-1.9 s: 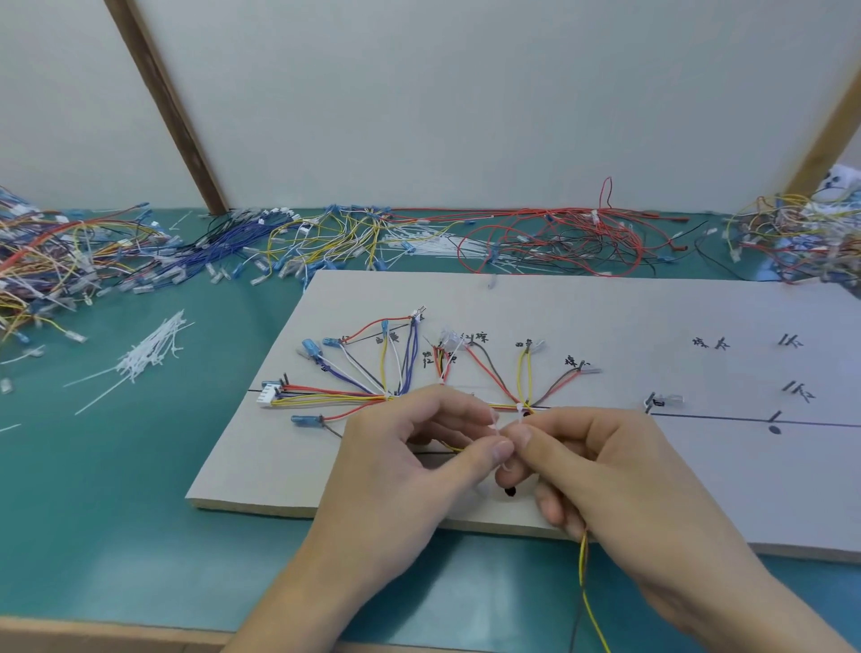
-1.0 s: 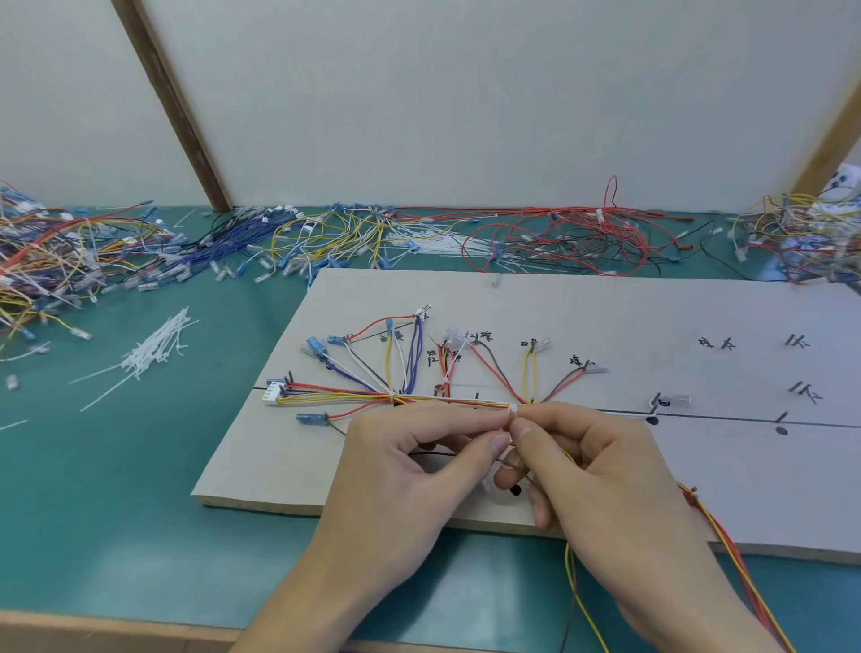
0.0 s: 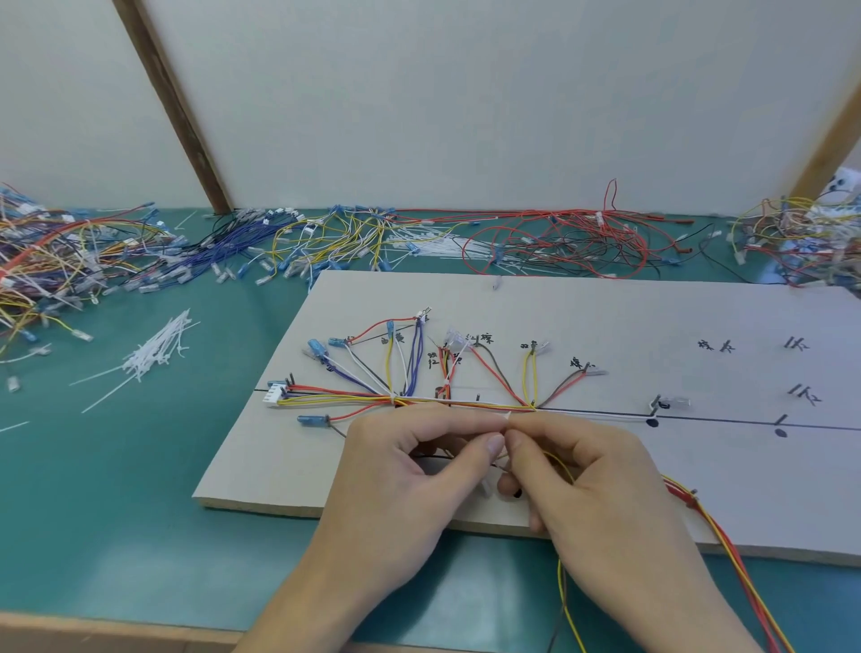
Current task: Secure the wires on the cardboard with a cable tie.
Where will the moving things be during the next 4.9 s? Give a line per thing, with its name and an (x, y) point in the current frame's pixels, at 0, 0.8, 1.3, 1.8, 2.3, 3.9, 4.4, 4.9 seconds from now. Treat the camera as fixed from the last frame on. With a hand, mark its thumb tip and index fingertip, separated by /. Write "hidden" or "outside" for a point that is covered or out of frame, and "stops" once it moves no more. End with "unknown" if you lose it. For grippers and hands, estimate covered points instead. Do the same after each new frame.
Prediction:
white cable tie: (507, 424) (506, 429) (502, 433) (511, 432) (518, 410) (538, 420) (502, 484) (420, 584)
left hand: (492, 438)/(508, 413) (508, 441)/(509, 424) (502, 446)/(499, 437) (504, 449)/(503, 445) (505, 451)/(504, 447) (514, 460)/(524, 443) (467, 515)/(462, 516) (370, 482)/(392, 444)
right hand: (512, 439)/(482, 428) (514, 416)/(498, 425) (509, 414)/(499, 425) (520, 406)/(515, 430) (533, 377)/(525, 395) (572, 383)/(546, 406) (484, 451)/(503, 463) (375, 649)/outside

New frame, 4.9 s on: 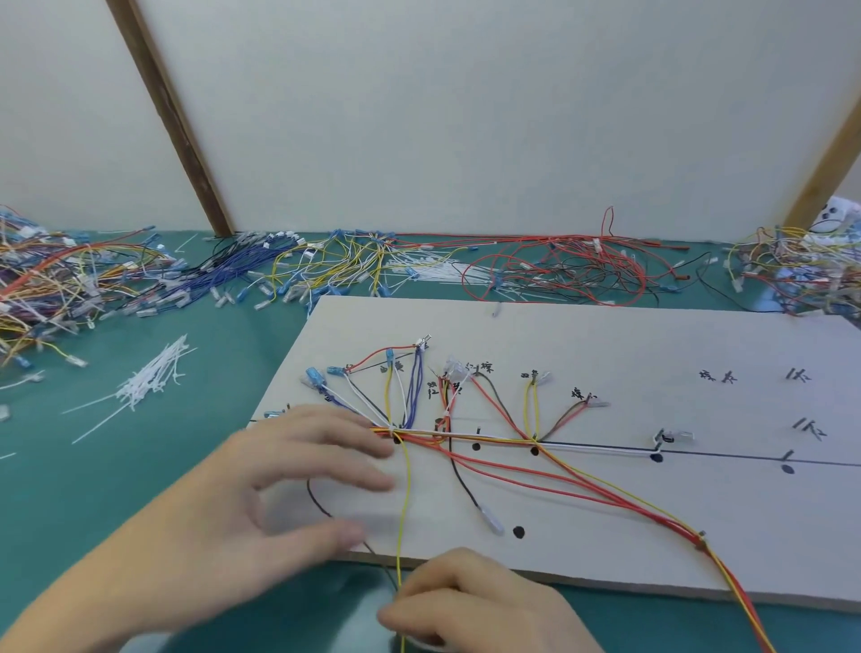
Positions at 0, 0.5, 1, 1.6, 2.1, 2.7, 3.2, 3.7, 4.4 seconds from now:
white cable tie: (420, 642) (436, 601) (481, 501) (472, 517) (464, 517) (456, 516) (457, 506) (439, 588) hidden
left hand: (369, 525)/(391, 484) (378, 515)/(385, 509) (392, 497)/(390, 491) outside/(450, 625) unknown
right hand: outside outside/(381, 536) (433, 528)/(426, 519) (407, 565)/(401, 539) unknown

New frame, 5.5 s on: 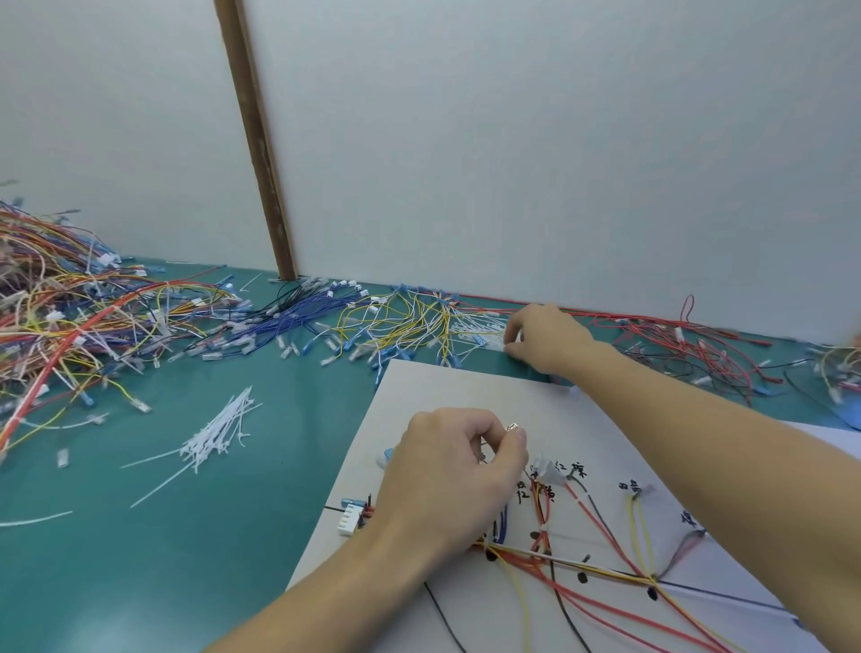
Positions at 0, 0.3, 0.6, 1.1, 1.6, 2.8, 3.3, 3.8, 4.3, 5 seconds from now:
white cable tie: (504, 345) (517, 307) (558, 271) (625, 447) (652, 489) (654, 449) (632, 464) (619, 510) (634, 521) (583, 507)
multicolored wire harness: (579, 567) (579, 567) (579, 567) (579, 567) (579, 567) (579, 567) (579, 567) (579, 567) (587, 588) (579, 582)
left hand: (523, 426)/(498, 460) (523, 424)/(498, 459) (524, 424)/(501, 463) (546, 414)/(531, 456) (631, 450)/(641, 464) (622, 474)/(622, 471) (617, 495)/(614, 488) (596, 418)/(600, 429) (602, 607)/(592, 588) (580, 575)/(577, 570)
right hand: (511, 345)/(507, 345) (518, 305)/(513, 309) (564, 258)/(557, 262) (622, 428)/(621, 448) (649, 460)/(648, 466) (678, 438)/(645, 433) (637, 452)/(630, 444) (599, 498)/(599, 499) (590, 526)/(587, 525) (595, 553)/(563, 527)

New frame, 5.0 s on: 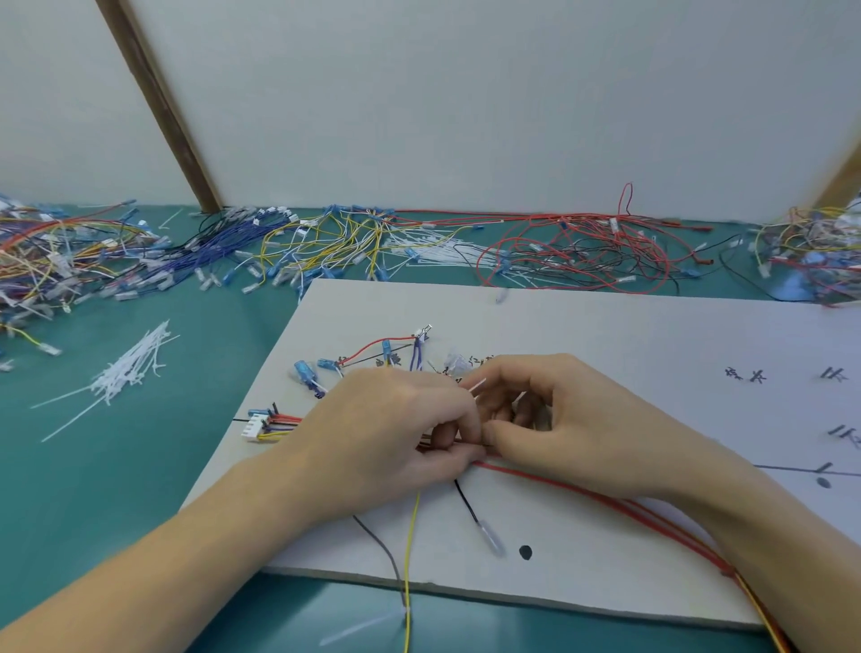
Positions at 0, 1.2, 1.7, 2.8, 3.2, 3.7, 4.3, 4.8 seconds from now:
white cable tie: (476, 389) (486, 395) (479, 426) (483, 427) (485, 423) (484, 414) stops
left hand: (472, 448)/(467, 444) (471, 463)/(460, 453) (451, 468)/(463, 469) (469, 519)/(491, 474) (500, 471)/(482, 476) (488, 447)/(479, 431) (482, 433)/(494, 411) (476, 431)/(487, 415)
right hand: (489, 428)/(455, 408) (476, 450)/(455, 407) (481, 449)/(471, 422) (486, 449)/(472, 431) (482, 427)/(469, 430) (479, 416)/(462, 425) (486, 413)/(473, 406) (490, 411)/(473, 407)

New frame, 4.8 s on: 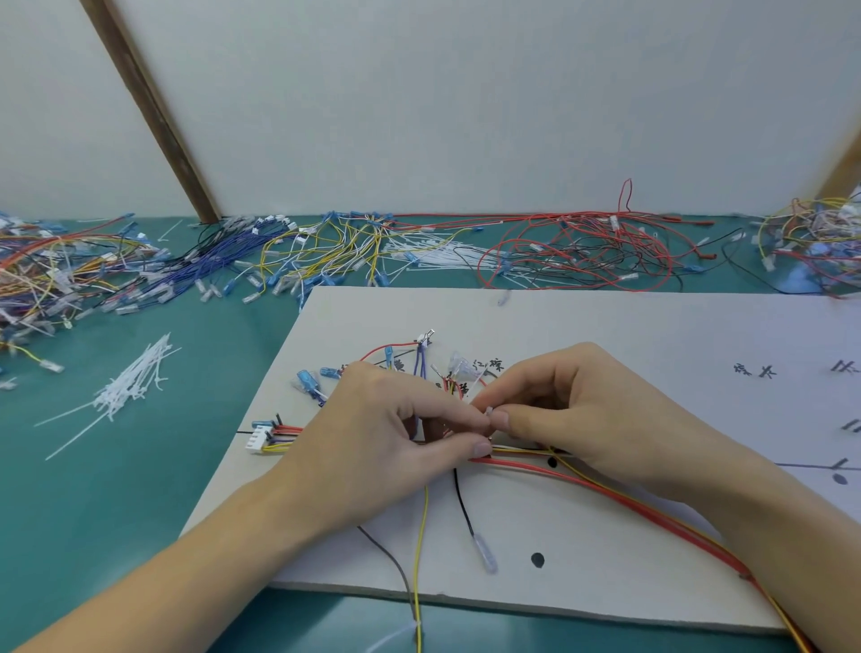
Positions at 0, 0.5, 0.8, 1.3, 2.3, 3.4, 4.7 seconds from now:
left hand: (483, 436)/(493, 420) (480, 436)/(493, 418) (479, 434)/(494, 418) (482, 436)/(483, 427) (491, 432)/(479, 440) (488, 413)/(493, 418) (501, 463)/(485, 424)
right hand: (496, 415)/(478, 412) (493, 413)/(476, 412) (490, 418)/(475, 418) (492, 415)/(478, 416) (494, 413)/(491, 425) (491, 401)/(492, 414) (489, 391)/(489, 404)

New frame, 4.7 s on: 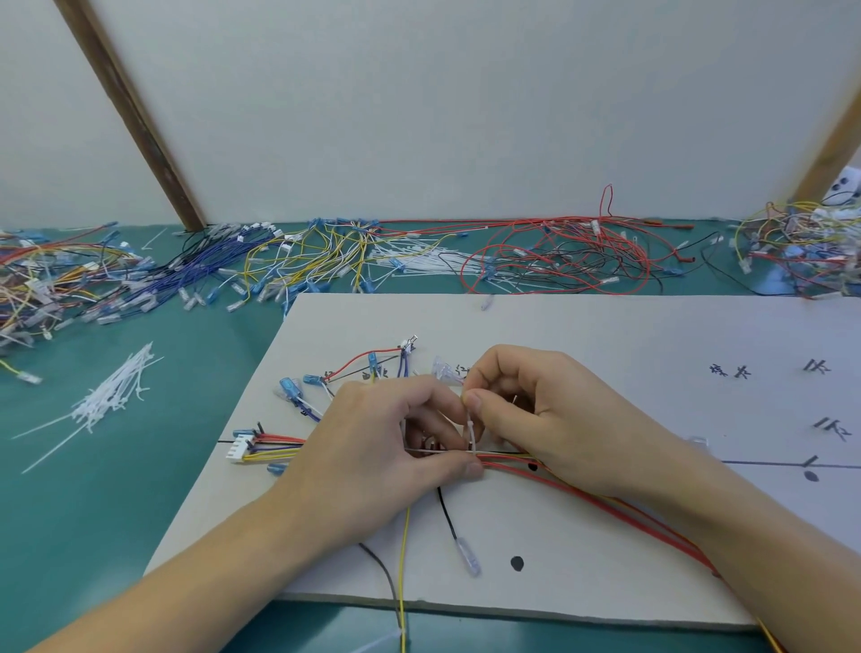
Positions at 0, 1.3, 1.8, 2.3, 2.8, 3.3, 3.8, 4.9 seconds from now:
left hand: (482, 468)/(465, 429) (472, 430)/(464, 447) (469, 435)/(464, 449) (470, 438)/(468, 448) (467, 447)/(467, 447) (468, 451)/(465, 456) (468, 447)/(462, 458) (468, 456)/(459, 466)
right hand: (469, 397)/(470, 410) (468, 404)/(476, 422) (464, 406)/(468, 419) (468, 401)/(477, 414) (466, 409)/(474, 420) (475, 399)/(478, 412) (468, 408)/(473, 424) (462, 412)/(492, 438)

